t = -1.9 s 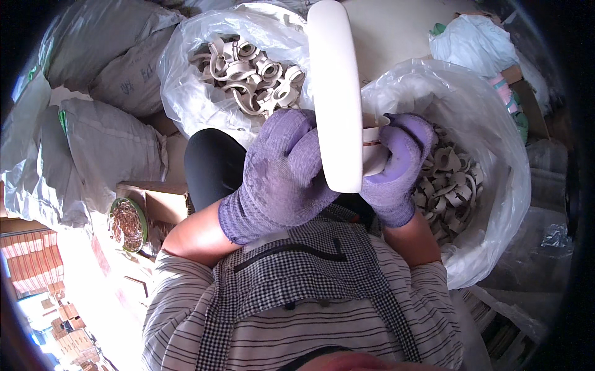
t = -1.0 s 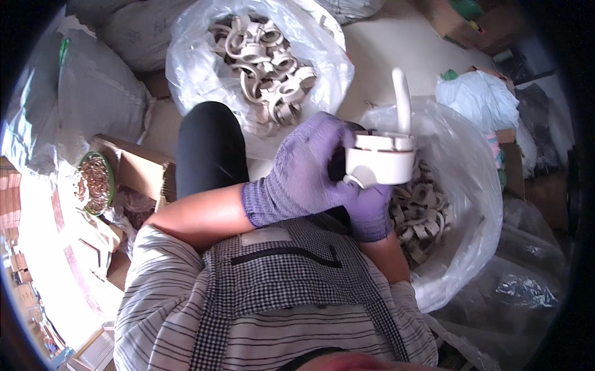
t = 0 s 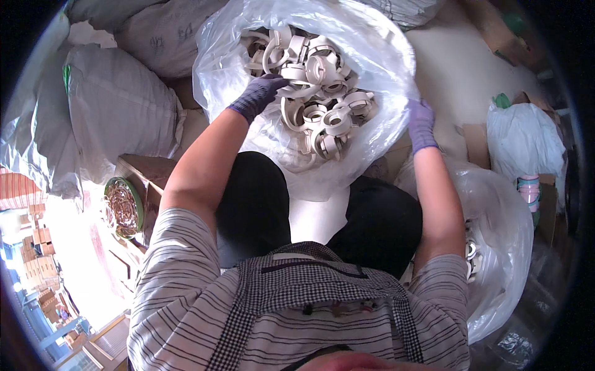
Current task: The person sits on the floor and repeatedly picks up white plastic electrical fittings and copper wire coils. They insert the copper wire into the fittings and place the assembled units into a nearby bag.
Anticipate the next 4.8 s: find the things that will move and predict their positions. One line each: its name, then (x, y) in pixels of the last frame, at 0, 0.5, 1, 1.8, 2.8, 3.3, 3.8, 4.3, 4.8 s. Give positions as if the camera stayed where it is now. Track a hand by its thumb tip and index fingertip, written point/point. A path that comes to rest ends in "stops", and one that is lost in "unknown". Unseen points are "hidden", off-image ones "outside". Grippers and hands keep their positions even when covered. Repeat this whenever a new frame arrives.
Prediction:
bunch of copper rings: hidden hidden hidden hidden hidden (196, 231) (176, 241) (261, 273) (408, 281)
left hand: (280, 92)/(286, 81) (238, 122)/(240, 118) (253, 145)/(255, 136) (191, 246)/(190, 243) (217, 235)/(211, 231) (198, 240)/(195, 238) (172, 240)/(169, 238) (252, 275)/(248, 259) (324, 314)/(358, 295)
right hand: (412, 94)/(411, 93) (450, 82)/(444, 83) (432, 92)/(430, 91) (418, 141)/(419, 131) (412, 156)/(418, 145) (415, 154)/(417, 141) (410, 149)/(414, 135) (267, 272)/(263, 246) (422, 258)/(418, 248)

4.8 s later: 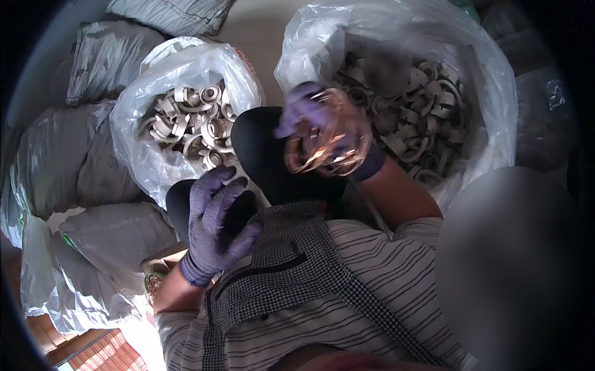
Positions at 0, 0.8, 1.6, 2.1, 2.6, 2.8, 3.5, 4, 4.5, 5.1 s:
bunch of copper rings: (327, 137) (369, 105) (324, 123) (350, 107) (319, 123) (312, 124) (381, 96) (347, 122) (311, 150) (307, 166)
white plastic fitting with handle: hidden (350, 87) (253, 143) (260, 140) (251, 137) (251, 137) (251, 137) (251, 137) (271, 136) (274, 141)
single copper ring: hidden hidden hidden hidden hidden (269, 121) (253, 119) (257, 120) (273, 133) (275, 139)
left hand: (258, 223)/(243, 182) (243, 182)/(242, 174) (273, 169)/(238, 114) (285, 161)/(249, 109) (236, 141)/(256, 136) (240, 144)/(248, 133) (215, 141)/(238, 138) (225, 150)/(239, 141) (254, 154)/(244, 125) (252, 155)/(247, 127)
right hand: (302, 111)/(293, 110) (372, 88)/(365, 81) (293, 104)/(279, 95) (312, 57)/(292, 54) (297, 82)/(282, 78) (299, 95)/(295, 85) (383, 28)/(357, 32) (313, 75)/(310, 80) (297, 122)/(289, 106) (295, 159)/(289, 117)

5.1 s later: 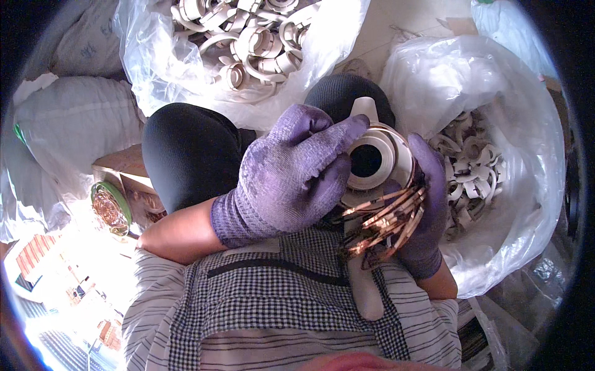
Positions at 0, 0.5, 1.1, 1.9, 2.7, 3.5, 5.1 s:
bunch of copper rings: (383, 221) (389, 222) (392, 217) (373, 204) (397, 197) (391, 210) (380, 241)
white plastic fitting with handle: (372, 163) (367, 164) (366, 165) (336, 155) (342, 153) (345, 156) (347, 210)
single copper ring: (374, 161) (368, 159) (367, 161) (336, 152) (342, 151) (345, 154) (347, 210)
left hand: (331, 160)/(356, 122) (325, 159)/(356, 119) (335, 198)/(364, 121) (314, 185)/(331, 114) (323, 183)/(344, 110) (333, 185)/(361, 113) (344, 243)/(339, 171)
right hand: (370, 194)/(404, 142) (375, 205)/(401, 143) (377, 213)/(404, 147) (352, 183)/(368, 125) (358, 178)/(357, 101) (351, 198)/(365, 113) (358, 216)/(386, 204)

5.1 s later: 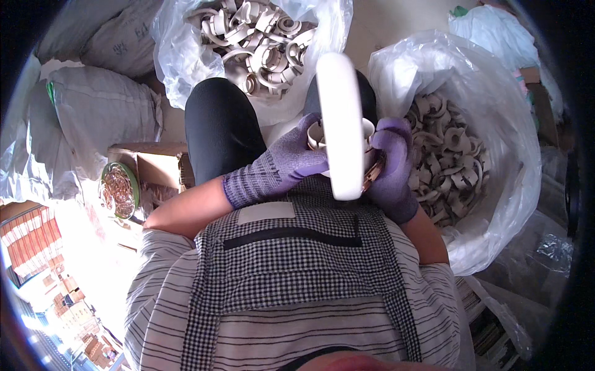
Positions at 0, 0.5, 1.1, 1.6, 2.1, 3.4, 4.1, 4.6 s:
bunch of copper rings: (372, 174) (385, 172) (414, 175) (403, 175) (384, 171) (393, 147) (396, 146) hidden
white plastic fitting with handle: (341, 144) (379, 128) (416, 117) (400, 115) (371, 109) hidden hidden hidden
single copper ring: (341, 145) (381, 125) (416, 109) (401, 104) (374, 102) hidden hidden hidden
left hand: (341, 157)/(333, 121) (351, 155)/(362, 112) (373, 159)/(360, 87) (363, 138)/(352, 91) (349, 123)/(341, 76) (269, 37)/(272, 37) (286, 56)/(285, 51) (291, 58)/(284, 55)
right hand: (351, 157)/(370, 137) (377, 119)/(393, 101) (390, 111)/(378, 92) (385, 109)/(371, 94) (385, 99)/(372, 85) (397, 133)/(398, 127) (400, 138)/(399, 122) (392, 128)/(392, 121)

